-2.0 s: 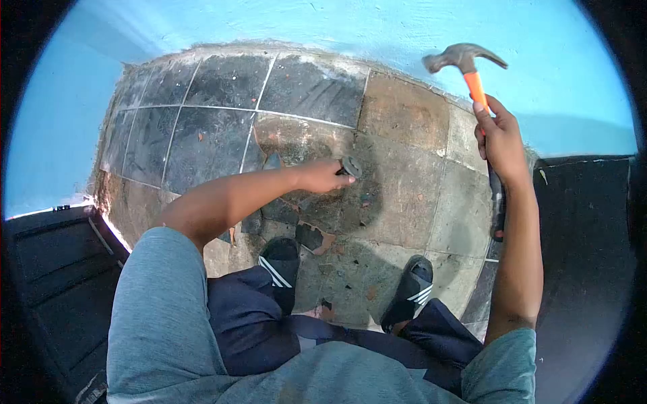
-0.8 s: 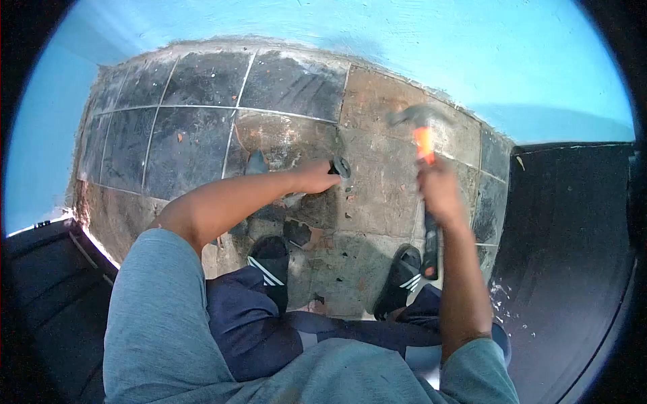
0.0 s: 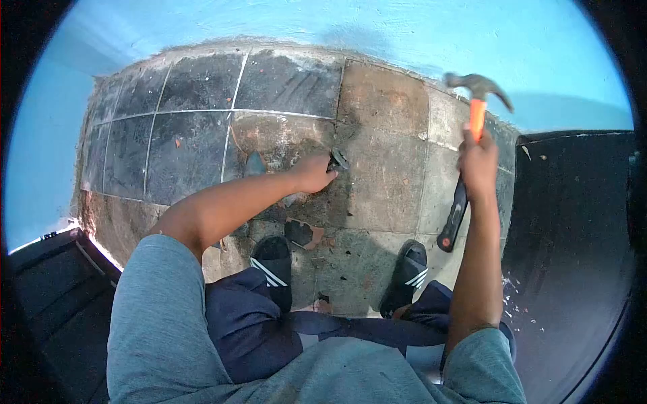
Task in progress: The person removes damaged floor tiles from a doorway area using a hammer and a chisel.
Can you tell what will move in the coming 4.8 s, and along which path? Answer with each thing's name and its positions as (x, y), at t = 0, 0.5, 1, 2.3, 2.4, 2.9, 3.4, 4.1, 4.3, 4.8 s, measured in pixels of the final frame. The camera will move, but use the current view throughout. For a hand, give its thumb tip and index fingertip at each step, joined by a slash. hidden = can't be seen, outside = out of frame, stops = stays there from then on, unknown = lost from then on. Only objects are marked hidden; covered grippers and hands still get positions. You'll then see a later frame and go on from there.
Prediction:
claw hammer with orange and black handle: (473, 143) (409, 174) (385, 193) (404, 168) (409, 159) (356, 172) (441, 104) (388, 169) (393, 164) (387, 147)
chisel with round hand guard: (331, 166) (334, 173) (322, 161) (295, 148) (296, 148) (290, 152) (291, 152) (293, 142) (311, 155) (305, 154)
left hand: (336, 175)/(323, 167) (337, 182)/(326, 174) (328, 170)/(317, 164) (306, 155)/(294, 152) (304, 157)/(293, 153) (302, 161)/(289, 154) (300, 162)/(289, 156) (304, 145)/(288, 147) (321, 162)/(305, 158) (316, 159)/(300, 156)
right hand: (466, 126)/(462, 134) (398, 164)/(400, 166) (375, 174)/(382, 181) (397, 149)/(397, 166) (403, 139)/(401, 156) (342, 151)/(350, 153) (440, 84)/(430, 97) (378, 149)/(379, 162) (385, 145)/(385, 158) (374, 129)/(382, 135)

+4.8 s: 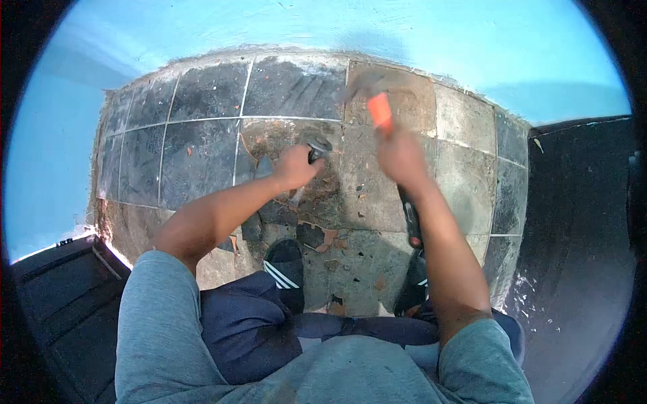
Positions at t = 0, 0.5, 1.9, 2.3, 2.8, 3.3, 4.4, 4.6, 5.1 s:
claw hammer with orange and black handle: (391, 145) (459, 98) (400, 158) (426, 126) (381, 155) (369, 160) (462, 102) (369, 165) (448, 109)
chisel with round hand guard: (312, 157) (315, 157) (295, 150) (301, 152) stops
left hand: (323, 161)/(308, 159) (324, 164)/(311, 162) (307, 153)/(298, 147) (312, 158)/(300, 155) (311, 158)/(297, 156) (312, 159)/(299, 155) (310, 162)/(300, 158) stops
right hand: (376, 128)/(386, 134) (445, 76)/(441, 89) (386, 143)/(391, 153) (416, 104)/(415, 119) (362, 138)/(373, 145) (362, 148)/(365, 141) (450, 86)/(457, 90) (364, 149)/(368, 139) (442, 90)/(450, 93)

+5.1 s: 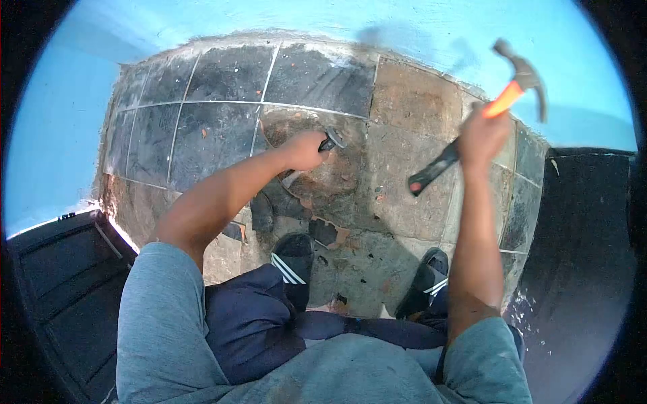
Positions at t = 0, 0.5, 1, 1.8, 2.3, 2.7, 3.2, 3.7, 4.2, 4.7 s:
claw hammer with orange and black handle: (481, 123) (421, 168) (452, 149) (483, 195) (479, 190) (481, 194) (476, 193) (475, 197) (476, 209) (471, 222)
chisel with round hand guard: (325, 145) (317, 126) (269, 113) (332, 180) (353, 282) (331, 204) (341, 273) (369, 293) (385, 208) (390, 240)
dark angular tile shard: (322, 232) (322, 232) (322, 232) (357, 205) (371, 257) stops
broad dark tile shard: (290, 206) (290, 206) (290, 206) (332, 235) (373, 310) stops
left hand: (328, 155)/(320, 148) (328, 134)/(324, 126) (289, 111)/(277, 108) (355, 174)/(339, 170) (368, 282)/(361, 276) (347, 195)/(335, 186) (353, 268)/(345, 258) (374, 297)/(367, 283) (394, 215)/(388, 193) (391, 246)/(391, 228)
right hand: (478, 103)/(484, 107) (414, 161)/(416, 155) (444, 144)/(444, 137) (476, 195)/(477, 187) (473, 188)/(472, 179) (475, 193)/(475, 185) (471, 190)/(468, 180) (469, 194)/(467, 184) (470, 206)/(469, 197) (466, 222)/(466, 214)

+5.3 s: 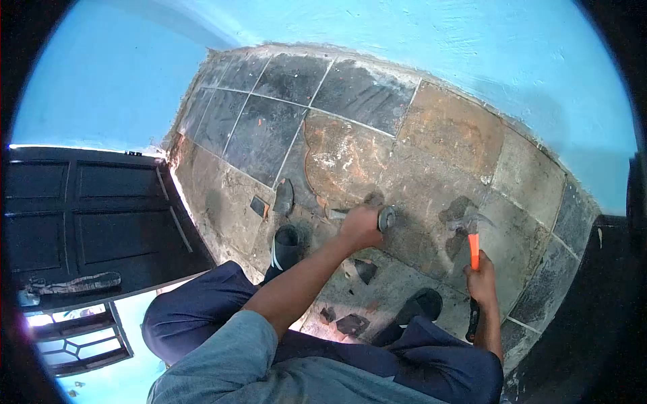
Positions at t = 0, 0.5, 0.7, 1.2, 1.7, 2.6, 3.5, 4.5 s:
claw hammer with orange and black handle: (475, 272) (491, 262) (510, 236) (473, 246) (419, 260) (447, 264) (444, 236) (478, 237)
left hand: (382, 233)/(381, 219) (379, 217)/(374, 208) (378, 218)/(376, 209) (386, 211)/(379, 204) (383, 218)/(378, 211) (382, 222)/(380, 214) (385, 211)/(378, 204) (383, 211)/(382, 204)
right hand: (470, 269)/(473, 262) (485, 247)/(487, 249) (510, 219)/(504, 224) (473, 228)/(471, 230) (410, 246)/(417, 239) (440, 247)/(442, 247) (437, 221)/(439, 221) (476, 218)/(471, 224)

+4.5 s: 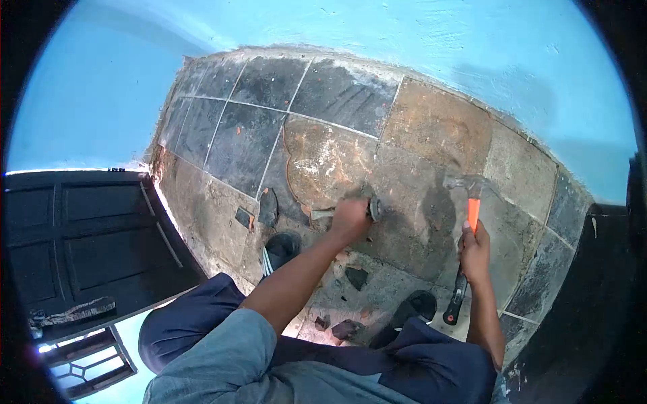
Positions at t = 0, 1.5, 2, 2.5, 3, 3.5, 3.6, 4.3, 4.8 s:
claw hammer with orange and black handle: (470, 240) (412, 266) (428, 260) (451, 256) (459, 253) (468, 252) (448, 260) (406, 267) (402, 272)
left hand: (371, 217)/(368, 209) (365, 221)/(366, 205) (364, 221)/(364, 208) (363, 222)/(362, 211) (361, 222)/(363, 211) stops
right hand: (467, 222)/(462, 227) (413, 247)/(413, 254) (425, 243)/(426, 246) (460, 238)/(451, 244) (460, 235)/(452, 242) (471, 235)/(461, 242) (457, 240)/(448, 245) (399, 249)/(398, 257) (399, 254)/(400, 258)

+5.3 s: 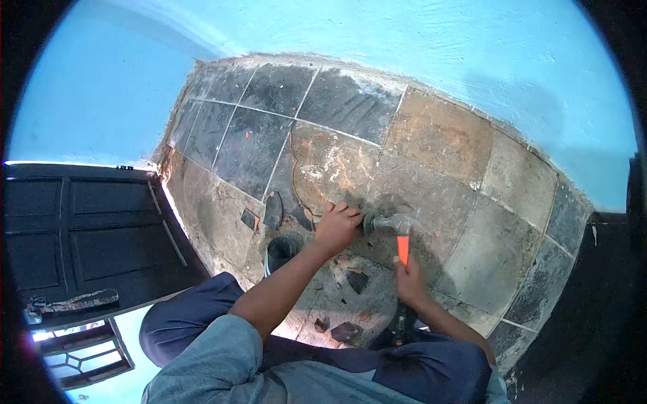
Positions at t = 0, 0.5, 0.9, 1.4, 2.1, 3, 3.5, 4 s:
claw hammer with orange and black handle: (402, 273) (440, 270) (442, 264) (447, 266) (459, 266) (506, 197) (367, 201) (430, 187)
chisel with round hand guard: (357, 223) (341, 239) (242, 190) (312, 175) (324, 231) (327, 153) (331, 164) (329, 164)
oblong dark tile shard: (273, 211) (273, 211) (265, 211) (263, 213) stops
left hand: (357, 231)/(362, 218) (341, 245)/(346, 226) (252, 184)/(250, 179) (322, 184)/(322, 168) (333, 241)/(338, 223) (337, 163)/(332, 157) (335, 174)/(328, 168) (333, 174)/(328, 168)
right hand: (405, 256)/(405, 261) (438, 251)/(434, 259) (441, 245)/(437, 253) (447, 246)/(441, 253) (456, 248)/(453, 254) (496, 158)/(495, 176) (356, 185)/(367, 187) (426, 158)/(429, 169)

